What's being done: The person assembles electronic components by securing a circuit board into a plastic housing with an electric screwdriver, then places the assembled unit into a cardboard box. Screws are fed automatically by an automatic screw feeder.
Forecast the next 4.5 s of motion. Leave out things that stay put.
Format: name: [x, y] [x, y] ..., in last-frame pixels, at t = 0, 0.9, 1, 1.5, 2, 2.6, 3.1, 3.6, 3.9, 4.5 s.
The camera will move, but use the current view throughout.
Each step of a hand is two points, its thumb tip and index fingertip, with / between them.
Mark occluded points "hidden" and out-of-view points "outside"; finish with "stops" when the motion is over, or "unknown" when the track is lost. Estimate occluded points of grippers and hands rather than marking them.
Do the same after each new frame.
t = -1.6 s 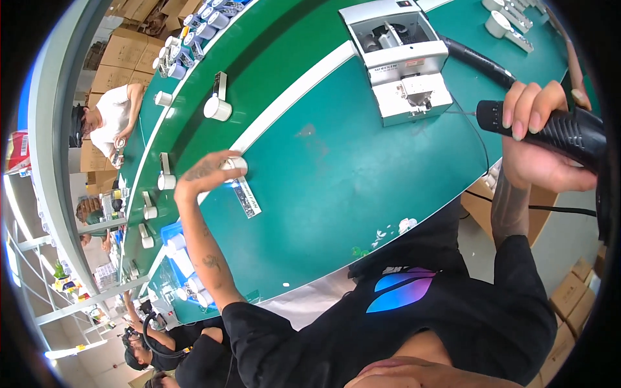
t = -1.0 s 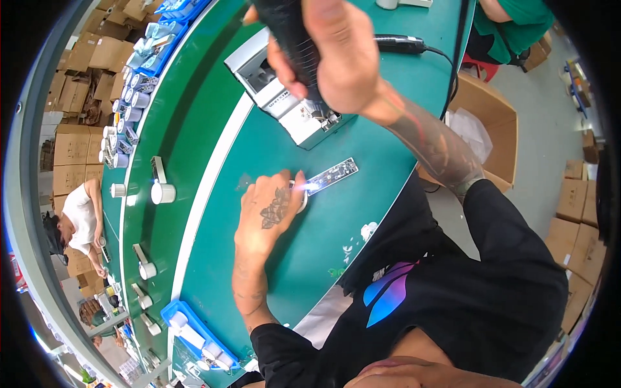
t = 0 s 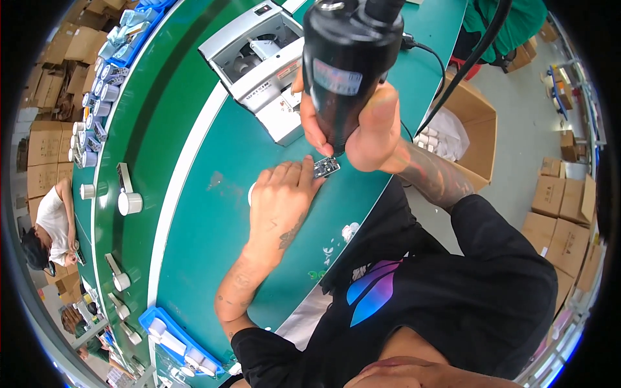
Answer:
black electric screwdriver: [344, 73] [278, 24] [290, 40] [370, 78] [405, 153] [295, 32] [412, 37] [365, 119] [363, 108] [373, 115]
left hand: [318, 182]/[310, 162] [321, 182]/[312, 161] [320, 182]/[311, 162] [323, 182]/[312, 161] [323, 182]/[311, 163] [306, 200]/[274, 166] [295, 197]/[269, 164] [318, 231]/[303, 201] [388, 273]/[381, 259] [332, 217]/[328, 211]
right hand: [389, 101]/[289, 74] outside/[242, 19] [353, 10]/[254, 34] [431, 89]/[312, 84] [404, 173]/[334, 133] [365, 26]/[240, 23] [486, 29]/[352, 3] [385, 83]/[343, 105] [385, 74]/[339, 95] [396, 76]/[356, 93]

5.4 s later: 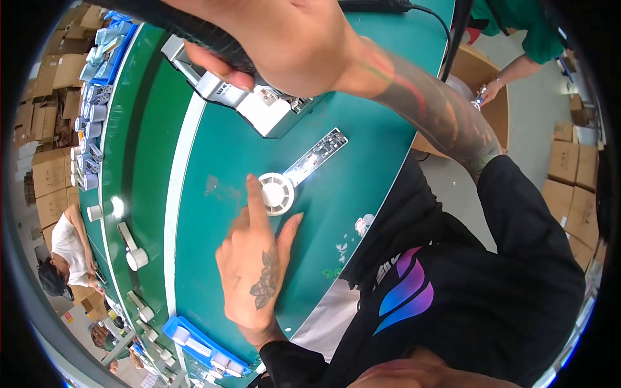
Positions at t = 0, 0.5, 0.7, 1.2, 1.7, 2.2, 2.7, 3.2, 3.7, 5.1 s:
black electric screwdriver: [199, 31] [183, 121] [174, 120] [188, 112] [198, 114] outside outside outside [234, 33] [307, 168]
left hand: [291, 220]/[248, 182] [282, 212]/[253, 182] [283, 213]/[253, 179] [285, 215]/[255, 183] [285, 212]/[261, 188] [295, 212]/[260, 184] [286, 212]/[256, 188] [295, 209]/[261, 178] [295, 213]/[262, 184] [292, 206]/[269, 185]
right hand: outside [137, 80]/[160, 117] [148, 121]/[167, 137] [189, 121]/[173, 124] [239, 160]/[186, 150] unknown

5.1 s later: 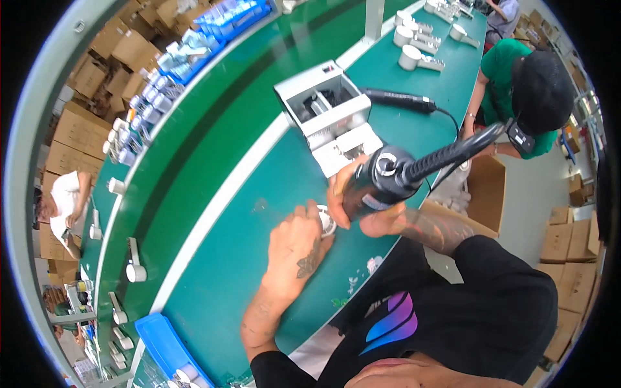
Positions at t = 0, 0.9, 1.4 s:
black electric screwdriver: [376, 184] [413, 196] [427, 164]
white fan housing with circuit board: [332, 216] [158, 186] [157, 197]
left hand: [325, 237]/[313, 215] [171, 181]/[150, 193] [166, 215]/[147, 223]
right hand: [405, 214]/[333, 194] [410, 191]/[395, 184] [439, 153]/[426, 158]

